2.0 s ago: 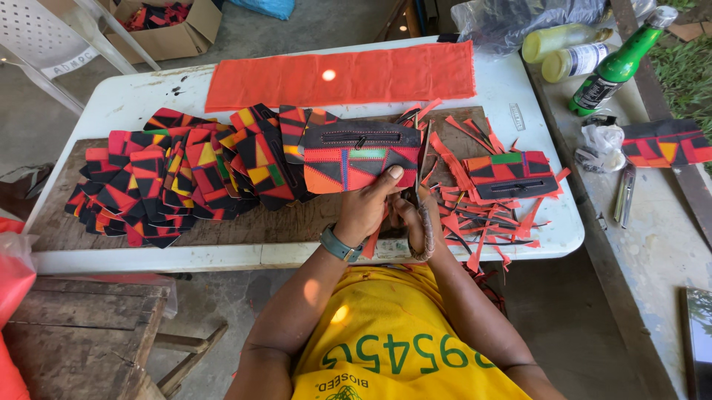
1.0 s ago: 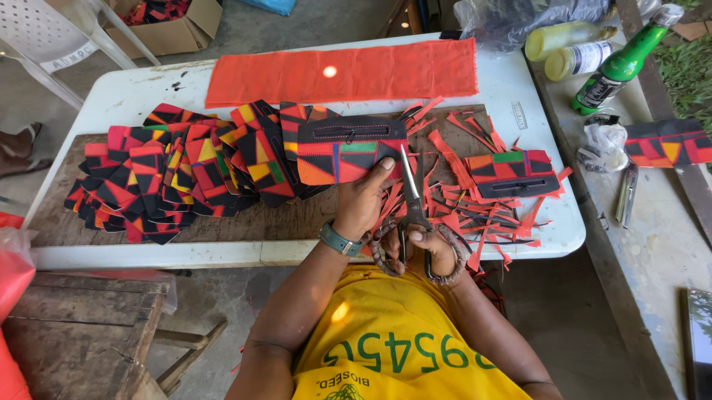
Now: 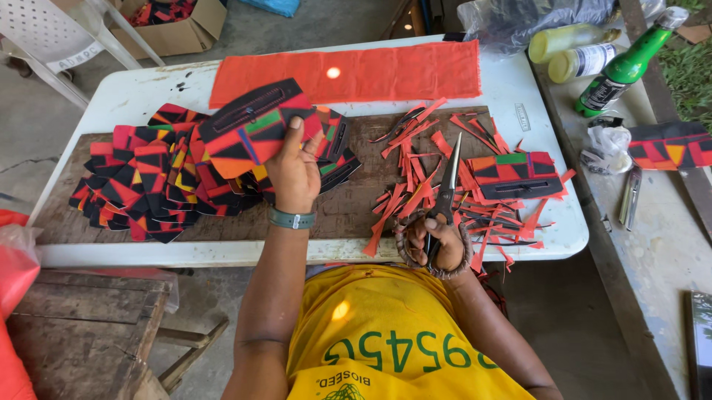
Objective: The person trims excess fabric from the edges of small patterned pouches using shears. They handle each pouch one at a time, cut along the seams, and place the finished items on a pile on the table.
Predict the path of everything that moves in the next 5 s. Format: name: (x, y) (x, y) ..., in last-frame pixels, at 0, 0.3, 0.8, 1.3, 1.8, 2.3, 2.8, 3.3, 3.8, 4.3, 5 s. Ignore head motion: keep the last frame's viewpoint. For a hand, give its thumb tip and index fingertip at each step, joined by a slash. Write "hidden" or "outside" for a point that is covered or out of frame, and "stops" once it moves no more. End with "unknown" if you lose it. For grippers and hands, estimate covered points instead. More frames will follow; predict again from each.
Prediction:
large shears with wrapped handles: (442, 207) (450, 207) (552, 211) (561, 181) (494, 173) (523, 172) (485, 222) (406, 214) (432, 206) (445, 206) (466, 207)
patterned pouch with green and purple patches: (258, 127) (306, 118) (319, 131) stops
patterned pouch with orange and yellow end: hidden hidden hidden hidden hidden (446, 163) (393, 114) (377, 89) (396, 119) (413, 121) (442, 150)
patterned pouch with green patch and red backing: (515, 176) (515, 176) (542, 170) (504, 155) (481, 156) (494, 167) (483, 120) (458, 61) (465, 115) hidden hidden
left hand: (301, 126)/(283, 113) (320, 144)/(299, 115) (509, 178)/(495, 145) (457, 152)/(457, 155) (460, 183)/(473, 172) (434, 186)/(430, 139) (396, 135)/(397, 103) (388, 112)/(385, 85) (400, 133)/(398, 108) (417, 139)/(415, 115) (445, 172)/(452, 147)
right hand: (432, 220)/(424, 234) (441, 219)/(432, 233) (533, 208)/(516, 217) (527, 181)/(526, 174) (458, 184)/(467, 177) (479, 179)/(488, 173) (460, 230)/(458, 235) (398, 243)/(382, 232) (428, 234)/(406, 224) (437, 230)/(418, 224) (451, 212)/(437, 215)

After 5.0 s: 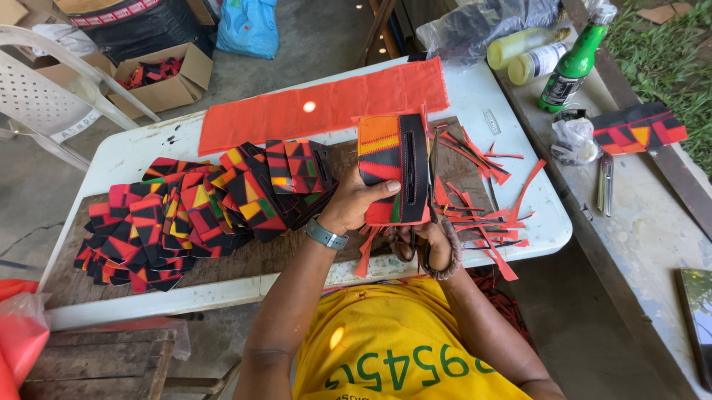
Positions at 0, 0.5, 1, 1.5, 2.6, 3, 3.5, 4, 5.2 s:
large shears with wrapped handles: (429, 217) (416, 215) (461, 197) (468, 183) (456, 179) (464, 170) (434, 176) (382, 221) (386, 214)
patterned pouch with orange and yellow end: (394, 168) (393, 145) (420, 179) (424, 170) (416, 178) (385, 173) (368, 179) (302, 138) (323, 143)
left hand: (399, 187)/(404, 163) (400, 163)/(398, 141) (422, 199)/(427, 162) (424, 185)/(428, 159) (413, 193)/(412, 158) (389, 188)/(387, 164) (375, 203)/(378, 179) (327, 167)/(328, 145) (329, 156)/(333, 142)
right hand: (416, 224)/(404, 228) (417, 223)/(394, 215) (453, 216)/(432, 205) (462, 197)/(431, 183) (454, 188)/(433, 188) (452, 183)/(435, 189) (400, 198)/(403, 192) (374, 242)/(358, 218) (370, 227)/(366, 231)

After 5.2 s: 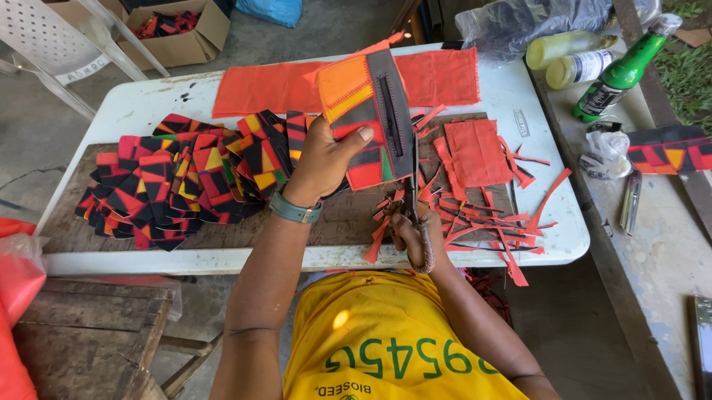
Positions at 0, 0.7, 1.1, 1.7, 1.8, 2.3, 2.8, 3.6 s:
large shears with wrapped handles: (414, 202) (419, 206) (424, 203) (426, 203) (425, 203) (427, 201) (437, 192) (449, 181)
patterned pouch with orange and yellow end: (366, 119) (376, 141) (384, 158) (387, 168) (387, 170) (391, 182) (386, 186) (350, 134)
left hand: (371, 133)/(376, 118) (379, 149)/(384, 134) (386, 164)/(391, 151) (389, 174)/(395, 156) (389, 174)/(395, 155) (393, 190)/(401, 173) (387, 192)/(398, 174) (385, 148)/(386, 131)
right hand: (396, 213)/(390, 217) (402, 214)/(392, 216) (404, 212)/(400, 214) (403, 208)/(396, 208) (403, 208)/(395, 215) (409, 205)/(399, 206) (420, 201)/(415, 217) (416, 196)/(413, 195)

